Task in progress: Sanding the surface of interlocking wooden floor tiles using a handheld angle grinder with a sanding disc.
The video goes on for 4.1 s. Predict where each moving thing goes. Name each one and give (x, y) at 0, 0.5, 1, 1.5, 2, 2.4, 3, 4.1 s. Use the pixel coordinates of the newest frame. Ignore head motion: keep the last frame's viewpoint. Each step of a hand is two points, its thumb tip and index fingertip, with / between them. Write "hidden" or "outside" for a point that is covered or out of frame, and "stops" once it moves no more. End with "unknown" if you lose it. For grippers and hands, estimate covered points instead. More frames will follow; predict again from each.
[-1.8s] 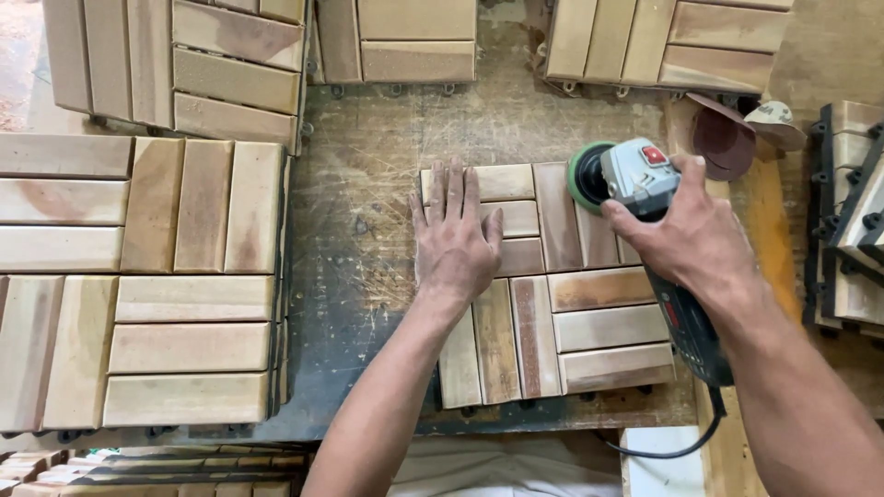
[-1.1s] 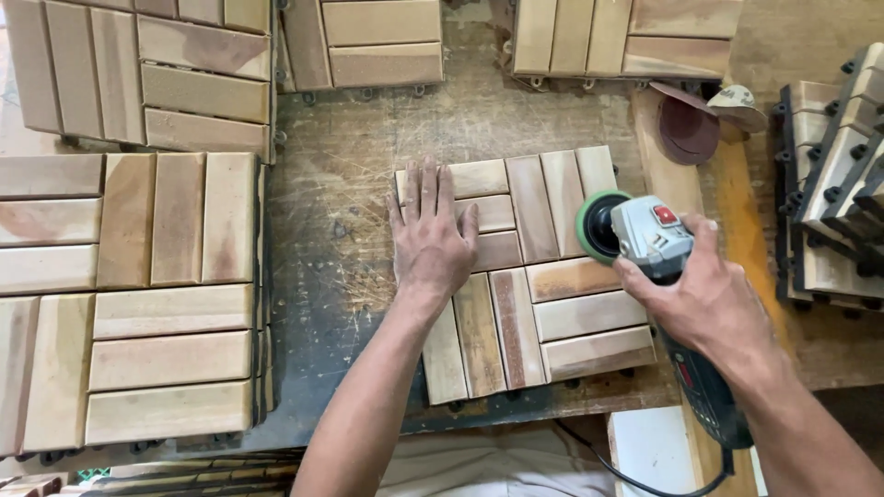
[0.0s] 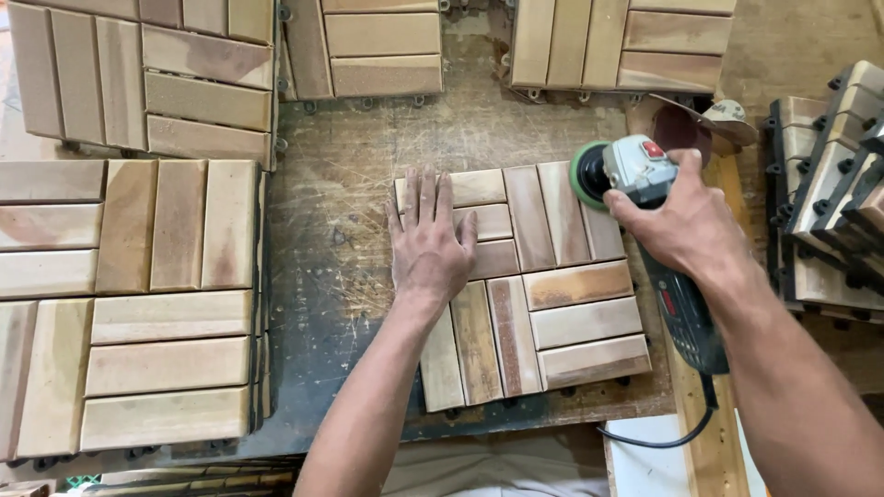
angle grinder with green sanding pad: (655, 218) (684, 332) (614, 343) (608, 343) (609, 335) (614, 325) (657, 325) (635, 389)
right hand: (613, 196)/(671, 166) (641, 305)/(709, 277) (569, 327)/(634, 286) (563, 328)/(623, 285) (563, 319)/(626, 275) (570, 309)/(633, 266) (615, 302)/(683, 272) (590, 373)/(655, 330)

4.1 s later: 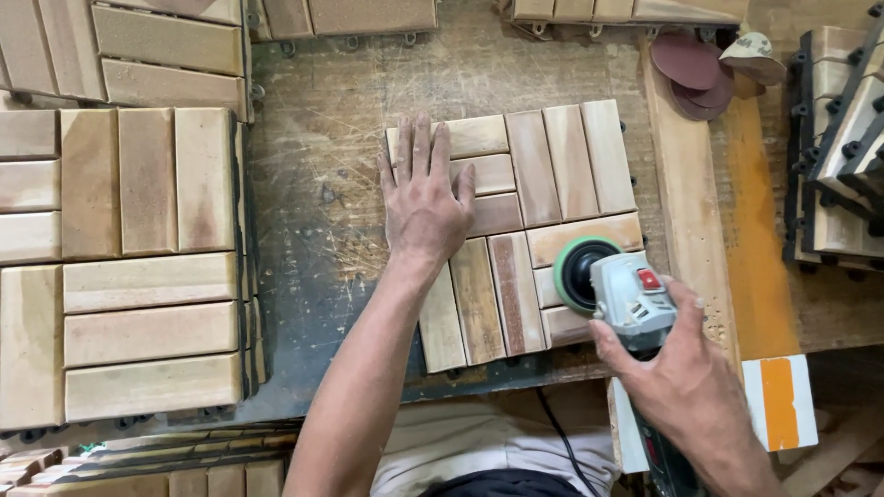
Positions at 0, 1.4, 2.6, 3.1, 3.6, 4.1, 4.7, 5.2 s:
angle grinder with green sanding pad: (645, 345) (672, 377) (669, 276) (613, 290) (659, 272) (611, 299) (689, 272) (586, 296)
square wooden slat floor tile: (525, 231) (486, 220) (517, 235) stops
left hand: (469, 168)/(442, 126) (390, 215)/(339, 235) (458, 148)/(421, 117) stops
right hand: (598, 330)/(667, 284) (629, 364)/(680, 314) (628, 249)/(698, 215) (568, 272)/(633, 226) (617, 243)/(687, 214) (567, 280)/(636, 235) (653, 239)/(730, 222) (543, 282)/(610, 227)

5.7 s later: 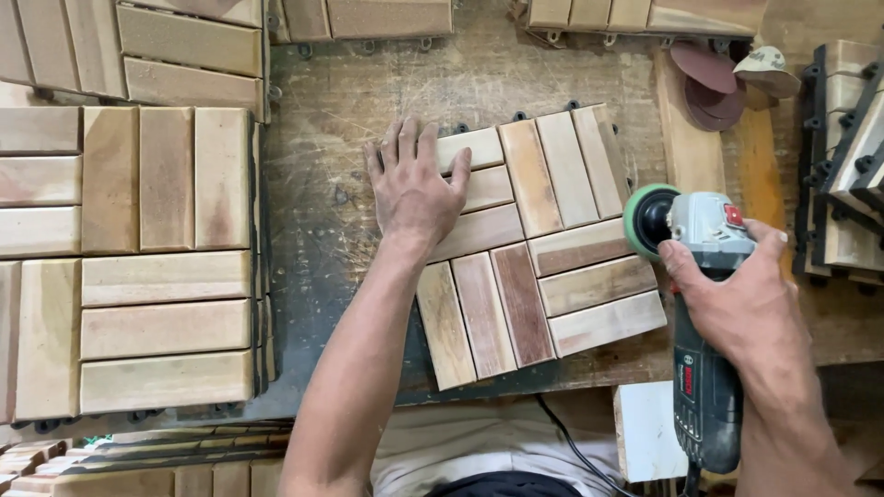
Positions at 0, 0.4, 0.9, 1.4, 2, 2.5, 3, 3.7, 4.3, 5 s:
angle grinder with green sanding pad: (709, 279) (606, 323) (718, 325) (628, 361) (698, 361) (675, 366) (665, 364) (720, 395) (682, 387) (678, 328)
left hand: (466, 153)/(434, 127) (465, 152)/(433, 126) (467, 154)/(434, 129) (467, 154)/(435, 128) (468, 154)/(433, 125) (553, 220)/(548, 162) (548, 209)/(546, 160) (521, 175)/(462, 124) (455, 174)/(378, 179) (464, 236)/(405, 176)
right hand: (670, 245)/(749, 232) (560, 310)/(622, 256) (676, 290)/(753, 273) (585, 348)/(649, 294) (657, 332)/(729, 307) (633, 347)/(699, 311) (622, 347)/(687, 305) (680, 369)/(751, 340) (641, 373)/(699, 315) (637, 302)/(701, 264)

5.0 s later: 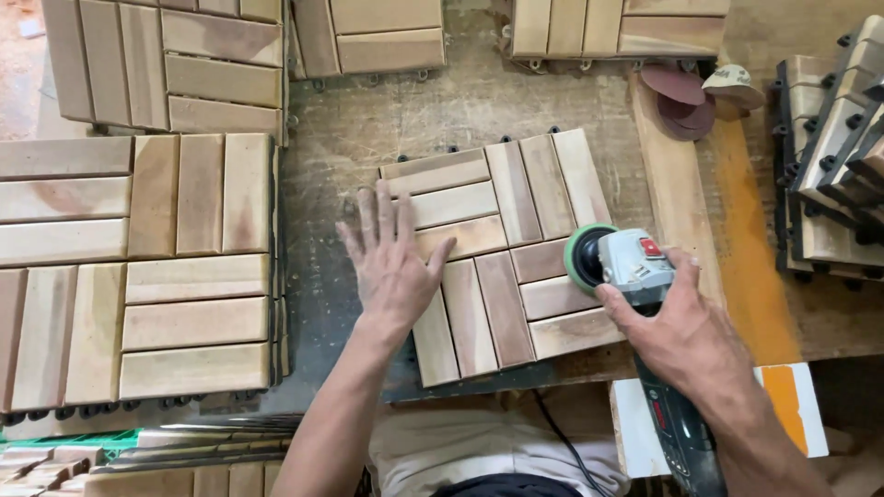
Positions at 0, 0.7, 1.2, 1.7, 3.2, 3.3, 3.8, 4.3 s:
angle grinder with green sanding pad: (648, 312) (624, 303) (631, 291) (620, 302) (600, 328) (573, 343) (684, 341) (581, 390)
left hand: (456, 239)/(402, 188) (465, 177)/(435, 147) stops
right hand: (606, 287)/(668, 255) (581, 281)/(638, 247) (589, 266)/(655, 240) (577, 278)/(640, 249) (558, 312)/(620, 271) (532, 336)/(591, 287) (643, 310)/(716, 295) (541, 391)/(597, 328)

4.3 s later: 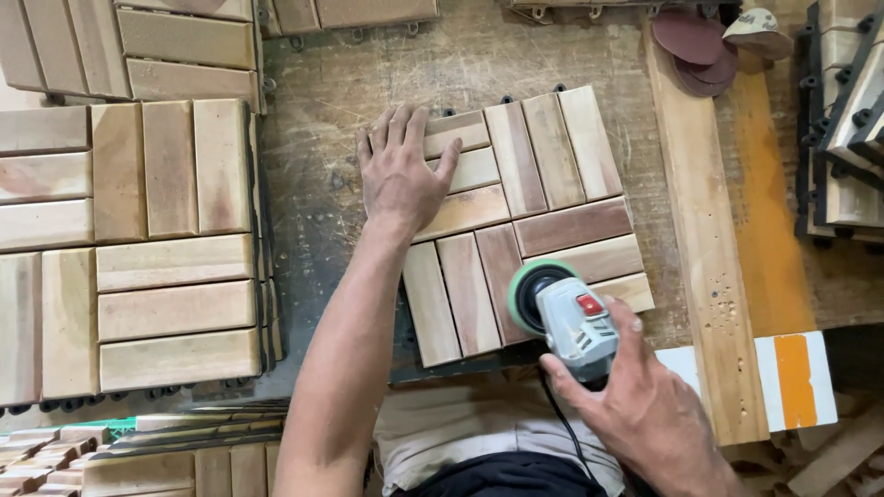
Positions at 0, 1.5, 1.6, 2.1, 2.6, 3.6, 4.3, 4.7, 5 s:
angle grinder with green sanding pad: (593, 369) (706, 345) (703, 343) (690, 280) (575, 288) (582, 280) (616, 290) (663, 297) (690, 298)
square wooden slat floor tile: (511, 221) (509, 211) (503, 196) (512, 212) stops
left hand: (458, 141)/(427, 111) (443, 147)/(383, 148) (431, 154)/(365, 173) (439, 240)/(374, 240) (436, 135)/(398, 105) stops
right hand: (550, 371)/(608, 303) (663, 324)/(731, 290) (659, 321)/(728, 289) (645, 257)/(714, 222) (531, 281)/(596, 222) (537, 273)/(601, 218) (574, 280)/(643, 233) (617, 278)/(692, 245) (648, 270)/(726, 251)

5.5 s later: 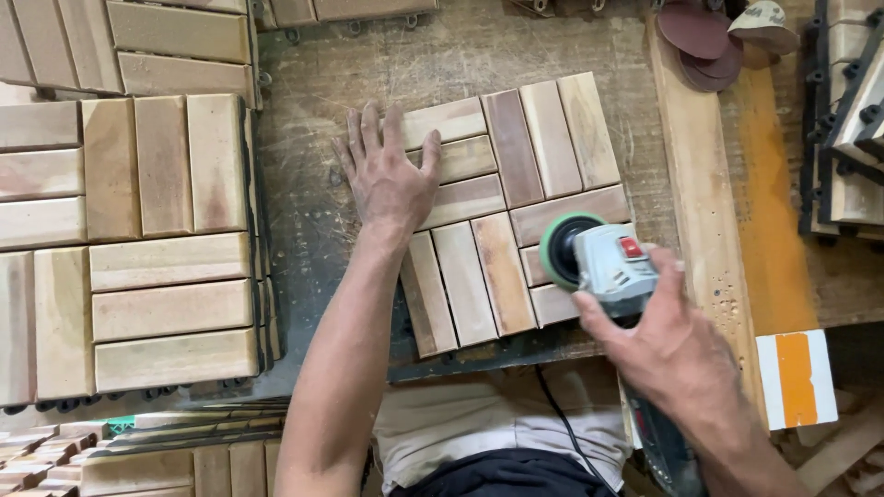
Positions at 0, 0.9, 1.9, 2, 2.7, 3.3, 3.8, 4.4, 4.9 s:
angle grinder with green sanding pad: (627, 313) (654, 339) (720, 345) (695, 347) (718, 338) (750, 365) (694, 300) (578, 274) (642, 270)
left hand: (434, 135)/(395, 104) (434, 133)/(394, 104) (435, 133)/(392, 104) (436, 134)/(392, 104) (452, 137)/(392, 103) (425, 155)/(352, 160) (423, 255)/(372, 280) (419, 174)/(377, 130) (423, 151)/(377, 110)
right hand: (585, 301)/(648, 253) (607, 323)/(681, 283) (677, 317)/(765, 298) (639, 323)/(722, 293) (671, 309)/(754, 286) (711, 335)/(792, 312) (648, 274)/(718, 236) (529, 264)/(595, 210) (596, 251)/(669, 217)

